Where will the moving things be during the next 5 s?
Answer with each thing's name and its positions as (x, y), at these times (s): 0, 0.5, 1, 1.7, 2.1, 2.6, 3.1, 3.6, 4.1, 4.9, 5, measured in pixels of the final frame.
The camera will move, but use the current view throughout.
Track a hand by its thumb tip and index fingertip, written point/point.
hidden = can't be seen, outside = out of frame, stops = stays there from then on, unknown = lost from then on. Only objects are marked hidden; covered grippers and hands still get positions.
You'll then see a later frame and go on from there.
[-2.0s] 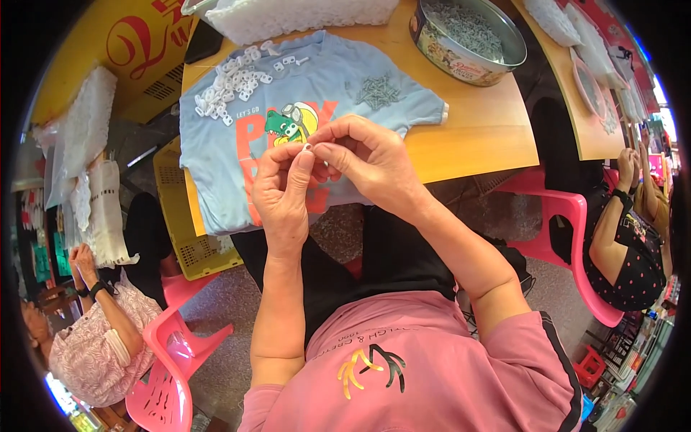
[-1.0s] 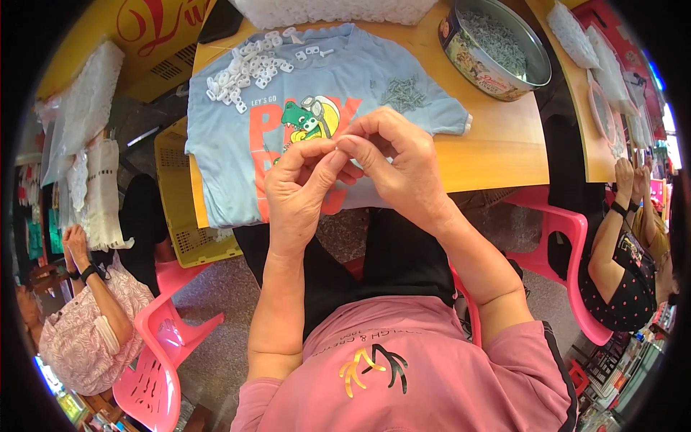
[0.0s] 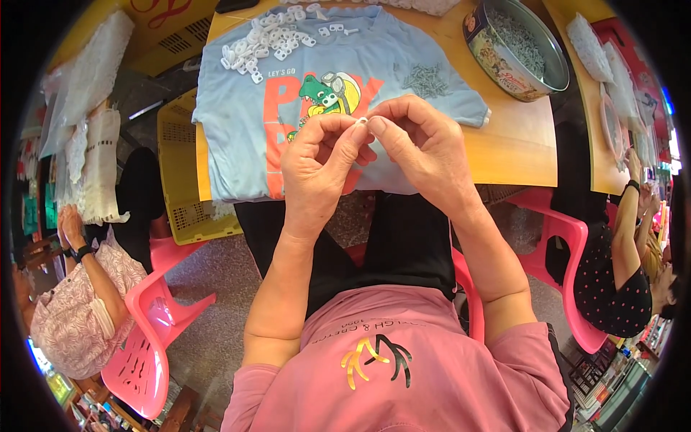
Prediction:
left hand: (362, 130)/(361, 127) (360, 129)/(359, 126) (348, 123)/(358, 128) (349, 118)/(355, 114) (358, 132)/(358, 129) (358, 131)/(358, 127) (352, 121)/(355, 120) (353, 119)/(355, 118) (357, 120)/(356, 118) (352, 115)/(353, 115) (352, 114)/(352, 114)
right hand: (377, 122)/(374, 119) (379, 120)/(371, 119) (375, 123)/(369, 114) (367, 108)/(377, 107) (376, 131)/(383, 123) (407, 77)/(414, 71) (404, 72)/(407, 64) (384, 105)/(374, 104) (375, 108)/(372, 116) (362, 106)/(365, 107) (362, 105)/(365, 106)

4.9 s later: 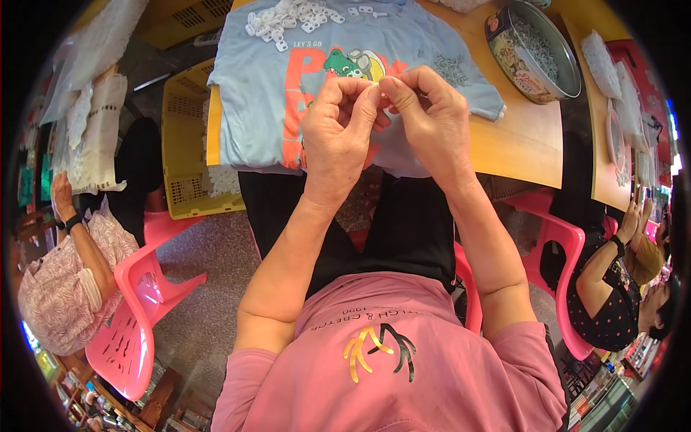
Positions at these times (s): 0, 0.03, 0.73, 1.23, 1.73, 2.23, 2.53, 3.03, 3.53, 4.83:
left hand: (377, 91)/(376, 92) (376, 90)/(376, 91) (378, 92)/(377, 94) (382, 95)/(380, 95) (376, 93)/(373, 92) (367, 88)/(370, 88) (370, 87)/(373, 90) (375, 91)/(377, 92) (379, 94)/(381, 97) (360, 92)/(363, 89)
right hand: (386, 85)/(388, 87) (386, 84)/(388, 86) (400, 91)/(408, 85) (397, 96)/(408, 96) (389, 90)/(395, 90) (391, 86)/(393, 86) (404, 82)/(405, 77) (395, 94)/(401, 90) (395, 94)/(398, 93) (317, 30)/(319, 21)

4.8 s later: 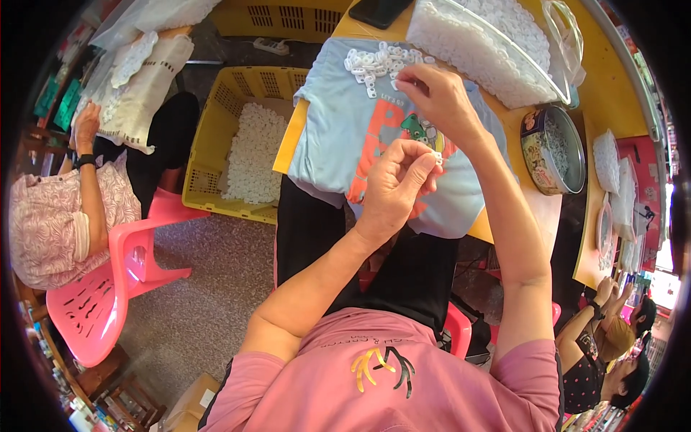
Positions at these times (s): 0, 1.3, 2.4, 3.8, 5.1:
white oval plastic connector cover: hidden hidden (440, 132) (452, 154) (442, 152)
right hand: (402, 89)/(405, 81) (393, 75)/(391, 70) (457, 133)/(441, 117) (463, 161)/(457, 148) (452, 159)/(450, 146)

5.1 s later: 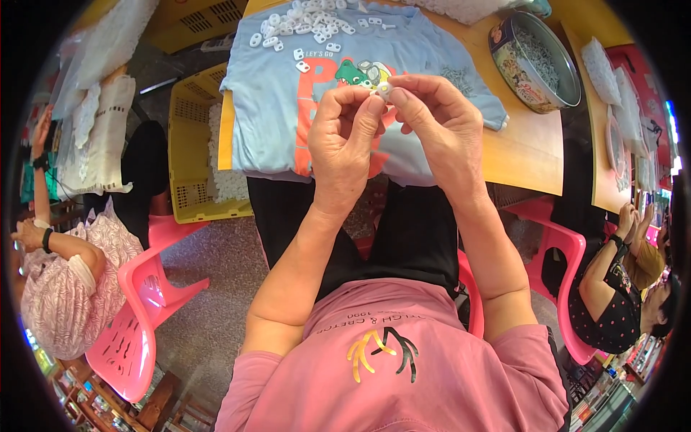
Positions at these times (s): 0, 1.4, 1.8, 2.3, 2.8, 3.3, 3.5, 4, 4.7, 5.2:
small white plastic connector base: (377, 97) (388, 119) hidden hidden hidden hidden hidden hidden hidden hidden
white oval plastic connector cover: (384, 91) (387, 115) (329, 60) hidden hidden hidden hidden hidden hidden hidden
small white plastic connector base: (302, 67) (302, 67) (302, 67) (306, 66) (331, 47) (397, 111) (397, 115) (400, 118) (393, 101) (397, 106)
small metal screws: hidden hidden hidden hidden hidden hidden hidden hidden (411, 82) (404, 100)
left hand: (377, 102)/(373, 98) (398, 124)/(399, 93) (391, 113)/(366, 61) (395, 113)/(396, 84) (386, 108)/(394, 94) (390, 117)/(394, 114) (389, 120)/(391, 115) (392, 121)/(393, 118) (383, 102)/(383, 103) (388, 106)/(389, 108)
right hand: (398, 95)/(394, 81) (405, 115)/(396, 108) (342, 53)/(337, 42) (313, 60)/(317, 50) (343, 49)/(344, 46) (407, 119)/(403, 111) (420, 124)/(418, 113) (443, 78)/(448, 72) (421, 84)/(417, 79) (411, 87)/(401, 97)

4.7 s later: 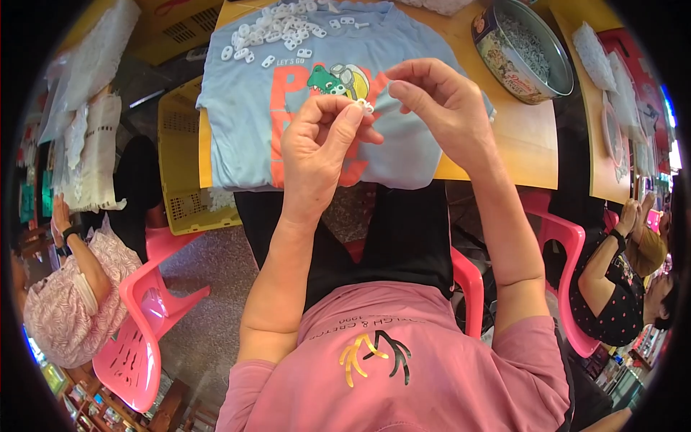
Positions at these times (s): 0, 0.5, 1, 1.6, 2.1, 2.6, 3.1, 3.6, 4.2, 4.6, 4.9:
small white plastic connector base: (365, 106) (369, 111) (369, 111) (367, 111) (365, 107) (362, 113) (365, 120) (363, 123) (361, 121) (365, 124) (365, 128)
small metal screws: (385, 83) (378, 103) hidden hidden (375, 101) (369, 109) hidden hidden hidden (369, 113) (369, 113)
left hand: (355, 108)/(357, 108) (360, 112)/(363, 113) (360, 112)/(361, 114) (357, 110)/(359, 110) (358, 108)/(361, 109) (351, 107)/(357, 113) (352, 110)/(358, 129) stops
right hand: (396, 85)/(392, 80) (384, 89)/(376, 100) (378, 94)/(375, 103) (368, 100)/(376, 106) (379, 90)/(377, 99) (379, 104)/(381, 104) (378, 110)/(386, 110) (368, 115)/(378, 116) (376, 108)/(378, 112) (380, 118)/(385, 113) (369, 121)/(370, 117)

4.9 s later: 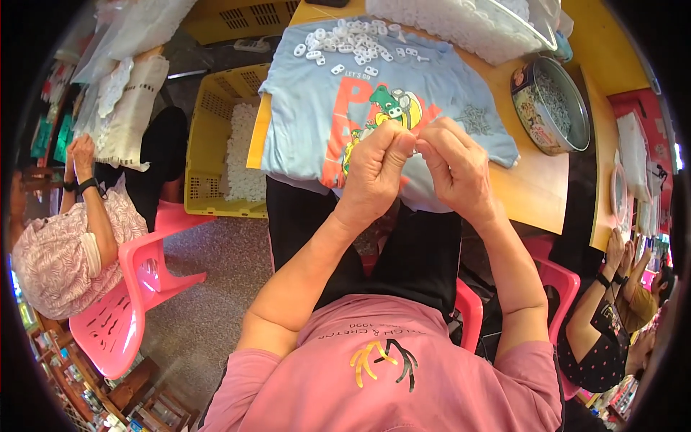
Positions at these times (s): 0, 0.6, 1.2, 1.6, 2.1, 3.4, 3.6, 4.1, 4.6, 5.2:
small white plastic connector base: (415, 149) (411, 141) (415, 149) (413, 146) (401, 137) (395, 130) (394, 130) (398, 136) stops
left hand: (412, 137)/(408, 150) (406, 132)/(404, 146) (411, 138)/(409, 151) (407, 131)/(406, 144) (388, 131)/(397, 145) (380, 120)/(389, 138) (380, 120)/(389, 139) (387, 123)/(394, 140) stops
right hand: (421, 144)/(422, 141) (438, 132)/(435, 131) (424, 149)/(429, 145) (416, 142)/(421, 143) (335, 44)/(336, 43) (428, 124)/(408, 112) (430, 126)/(409, 113) (431, 124)/(411, 113) (432, 124)/(414, 112) (436, 128)/(407, 108)

